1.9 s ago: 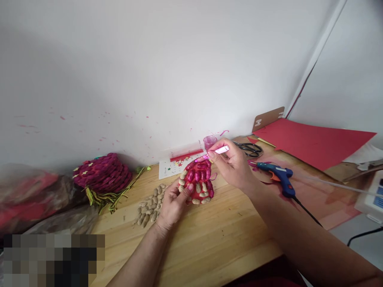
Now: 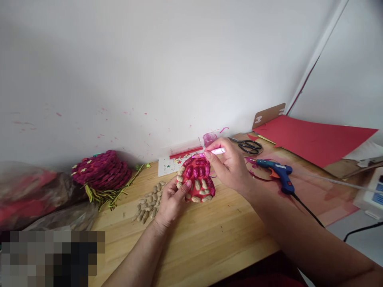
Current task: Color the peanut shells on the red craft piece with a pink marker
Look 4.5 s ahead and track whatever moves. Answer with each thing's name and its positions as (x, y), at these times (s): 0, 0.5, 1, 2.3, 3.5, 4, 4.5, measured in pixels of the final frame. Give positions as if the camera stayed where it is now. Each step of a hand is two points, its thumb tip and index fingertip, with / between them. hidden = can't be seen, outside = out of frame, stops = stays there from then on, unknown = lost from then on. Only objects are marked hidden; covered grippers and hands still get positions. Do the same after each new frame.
pink and white marker: (209, 153) (206, 159) (204, 159) (205, 157) stops
right hand: (206, 152)/(209, 155) (203, 156)/(205, 159) (201, 157)/(203, 160) (203, 156)/(205, 158) stops

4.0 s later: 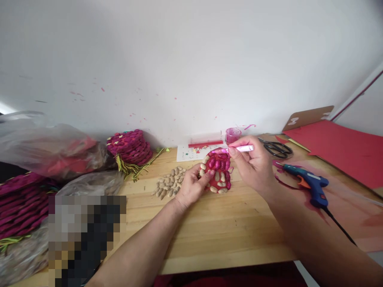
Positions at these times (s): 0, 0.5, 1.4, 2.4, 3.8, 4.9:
pink and white marker: (235, 149) (235, 148) (229, 152) (233, 150) (236, 146) (225, 157)
right hand: (230, 148)/(232, 148) (231, 147)/(233, 148) (228, 149)/(229, 151) (228, 149)/(230, 151) (233, 144)/(234, 145) (221, 156)/(222, 157)

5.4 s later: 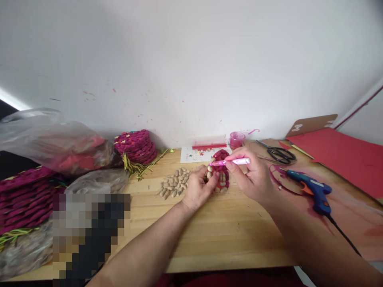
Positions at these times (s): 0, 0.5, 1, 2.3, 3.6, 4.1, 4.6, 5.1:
red craft piece with peanut shells: (219, 171) (218, 170) (215, 167) (214, 164) (211, 163) (211, 163) (213, 163) (217, 170)
pink and white marker: (230, 163) (234, 158) (237, 160) (236, 152) (238, 134) (239, 134) (250, 128) (234, 154)
left hand: (219, 173)/(214, 181) (218, 173)/(216, 180) (216, 173)/(219, 174) (214, 171)/(218, 163) (209, 168)/(210, 175) (209, 168)/(209, 175) (210, 167)/(209, 175) (216, 170)/(213, 175)
right hand: (228, 161)/(229, 162) (232, 157)/(234, 158) (234, 159)/(234, 160) (234, 149)/(235, 151) (234, 134)/(238, 136) (233, 134)/(238, 136) (255, 115)/(249, 127) (232, 152)/(233, 153)

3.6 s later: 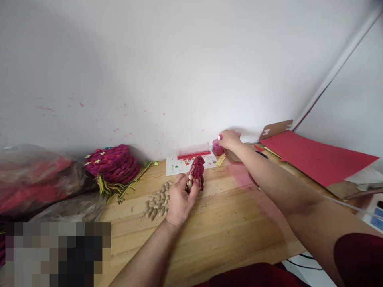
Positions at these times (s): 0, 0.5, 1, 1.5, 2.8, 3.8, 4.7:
red craft piece with peanut shells: (196, 174) (197, 174) (198, 175) (203, 181) (206, 186) stops
pink and white marker: (219, 140) (220, 140) (229, 137) (216, 167) (210, 168) stops
left hand: (195, 180)/(196, 187) (195, 179)/(196, 187) (195, 179)/(195, 187) (201, 181)/(200, 185) stops
right hand: (216, 141)/(219, 142) (215, 140)/(219, 142) (231, 125)/(228, 135) (215, 165)/(215, 166) (207, 168)/(208, 168) stops

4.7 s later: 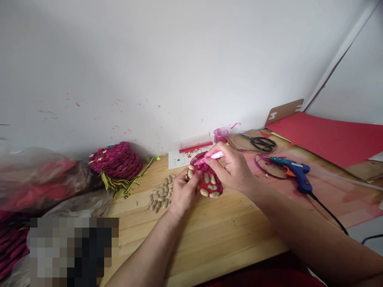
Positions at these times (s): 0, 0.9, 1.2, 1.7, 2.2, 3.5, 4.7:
pink and white marker: (209, 159) (210, 157) (209, 157) (209, 158) (209, 157) (212, 153) (212, 152)
left hand: (202, 171)/(202, 173) (205, 170)/(203, 170) (205, 170)/(202, 171) (204, 169)/(202, 170) (205, 170)/(202, 170) (204, 169)/(195, 179) (204, 170)/(194, 181)

